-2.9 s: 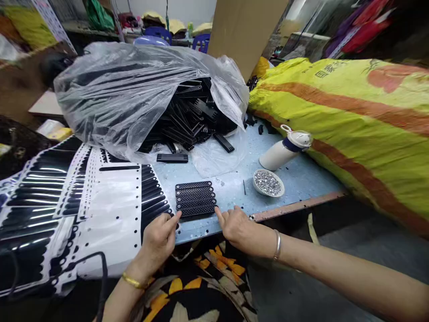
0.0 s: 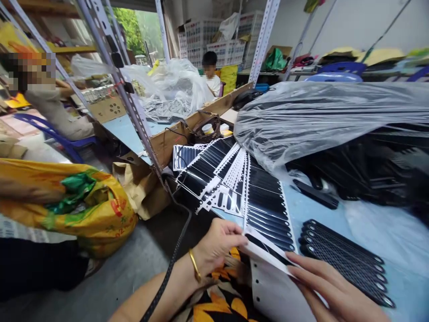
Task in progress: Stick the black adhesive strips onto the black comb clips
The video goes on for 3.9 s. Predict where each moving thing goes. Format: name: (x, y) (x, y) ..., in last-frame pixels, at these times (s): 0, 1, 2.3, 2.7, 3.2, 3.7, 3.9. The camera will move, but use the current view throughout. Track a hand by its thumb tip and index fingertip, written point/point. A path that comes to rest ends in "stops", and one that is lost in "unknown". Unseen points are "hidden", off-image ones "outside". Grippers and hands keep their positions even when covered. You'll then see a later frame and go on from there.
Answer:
white backing sheet: (271, 282) (260, 263) (259, 210) (249, 214) (246, 233) stops
black adhesive strip: (269, 250) (246, 212) hidden (292, 212) (287, 207) (324, 259) (333, 272)
left hand: (252, 240)/(245, 241) (254, 227)/(255, 231) (236, 159)/(234, 161) (248, 162)/(249, 160) (260, 187)/(257, 192) (307, 229)/(291, 233) (323, 244)/(305, 245)
right hand: (300, 280)/(283, 266) (250, 227)/(247, 221) unknown

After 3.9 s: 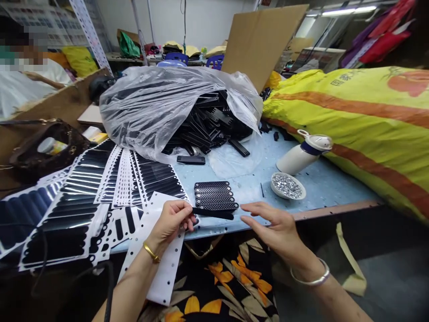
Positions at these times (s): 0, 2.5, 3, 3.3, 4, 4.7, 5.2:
left hand: (197, 206)/(192, 214) (200, 216)/(202, 208) stops

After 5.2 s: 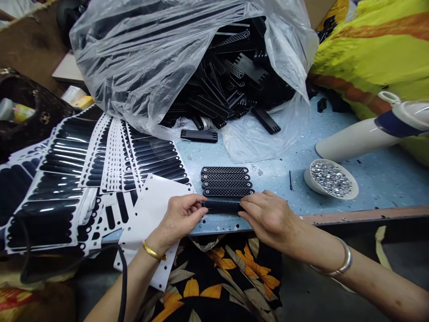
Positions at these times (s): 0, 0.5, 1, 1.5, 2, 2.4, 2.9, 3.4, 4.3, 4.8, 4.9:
white backing sheet: (149, 225) (149, 225) (149, 225) (149, 225) (149, 225) (149, 225) (149, 225) (149, 225) (149, 225) (155, 237) (152, 240)
black adhesive strip: (223, 206) (222, 207) (223, 206) (224, 207) (225, 207) (227, 207) (233, 208) (227, 209) (232, 210) (234, 207) (234, 207)
black comb clip: (223, 209) (222, 210) (223, 209) (223, 210) (224, 211) (225, 210) (231, 211) (226, 214) (229, 216) (231, 211) (231, 211)
left hand: (205, 208)/(209, 202) (205, 203)/(209, 204) (208, 201)/(208, 206) (209, 202)/(208, 206) (210, 202)/(209, 207) (211, 202)/(209, 206) (212, 202)/(209, 206) (212, 204)/(208, 207) (208, 203)/(208, 208) (124, 205)/(129, 195) (127, 218)/(129, 202)
right hand: (243, 210)/(240, 213) (243, 209)/(241, 215) (241, 209)/(240, 212) (242, 210)/(237, 210) (243, 212)/(238, 212) (245, 213)/(237, 210) (260, 211)/(251, 205) (253, 204)/(251, 211) (270, 207)/(264, 211) (165, 272)/(169, 259) (151, 275)/(156, 270)

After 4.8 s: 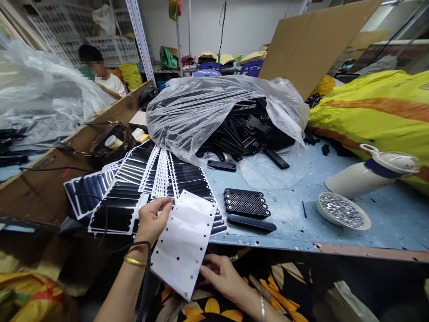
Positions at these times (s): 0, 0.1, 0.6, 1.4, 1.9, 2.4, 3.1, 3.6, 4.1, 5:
white backing sheet: (184, 243) (184, 243) (265, 274) (392, 297) hidden hidden hidden hidden hidden hidden
sheet of black adhesive strips: (193, 183) (193, 183) (193, 183) (193, 183) (193, 183) (199, 200) (176, 184) (178, 187) (179, 203) (188, 205)
black adhesive strip: hidden hidden hidden hidden hidden (171, 208) (171, 208) (171, 208) (171, 208) (174, 242)
left hand: (174, 205)/(175, 200) (173, 216)/(173, 206) (262, 268)/(260, 281) (314, 319)/(312, 312) (261, 281)/(260, 270) (198, 245)/(194, 205) (161, 207)/(160, 213) (161, 216)/(167, 208) (153, 227)/(157, 236) (175, 241)/(172, 253)
right hand: (195, 270)/(194, 268) (186, 267)/(184, 274) (312, 269)/(291, 246) (389, 287)/(390, 285) (356, 284)/(349, 287) (253, 260)/(242, 254) (213, 238)/(207, 242) (198, 211)/(190, 210) (204, 229)/(192, 233) (176, 255)/(184, 257)

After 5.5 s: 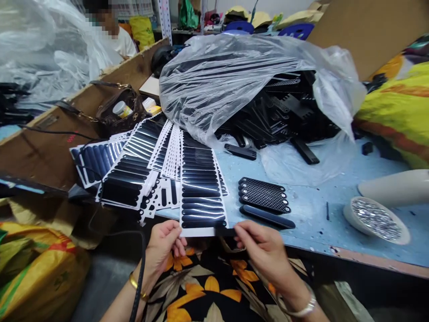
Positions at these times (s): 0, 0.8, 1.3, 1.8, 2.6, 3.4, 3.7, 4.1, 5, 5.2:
black adhesive strip: (225, 233) (341, 264) (341, 256) (300, 222) (296, 205) (282, 200) (283, 199) (281, 200) (287, 201) (289, 201)
left hand: (188, 225)/(183, 236) (278, 225)/(259, 225) (285, 228)/(267, 229) (252, 217)/(247, 213) (245, 206)/(247, 202) (245, 205)/(248, 203) (244, 205)/(248, 203) (244, 205)/(248, 203) (247, 200)/(247, 207) (247, 201)/(247, 207)
right hand: (235, 224)/(232, 235) (317, 263)/(303, 252) (308, 257)/(297, 257) (304, 232)/(298, 230) (299, 221)/(293, 217) (287, 217)/(280, 211) stops

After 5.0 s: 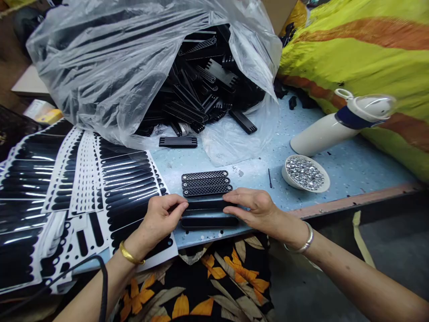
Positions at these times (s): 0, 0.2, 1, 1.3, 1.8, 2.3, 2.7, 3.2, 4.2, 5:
black comb clip: (206, 208) (207, 208) (208, 208) (209, 209) (210, 208) (209, 210) (208, 210) (208, 210) (213, 211) (214, 212)
left hand: (186, 203)/(189, 209) (186, 203)/(189, 209) (187, 212)/(195, 205) (187, 212)/(195, 206) (186, 211)/(196, 208) (189, 213)/(196, 200) (186, 212)/(192, 204) (187, 212)/(192, 210) (197, 204)/(199, 208) (197, 205)/(198, 209)

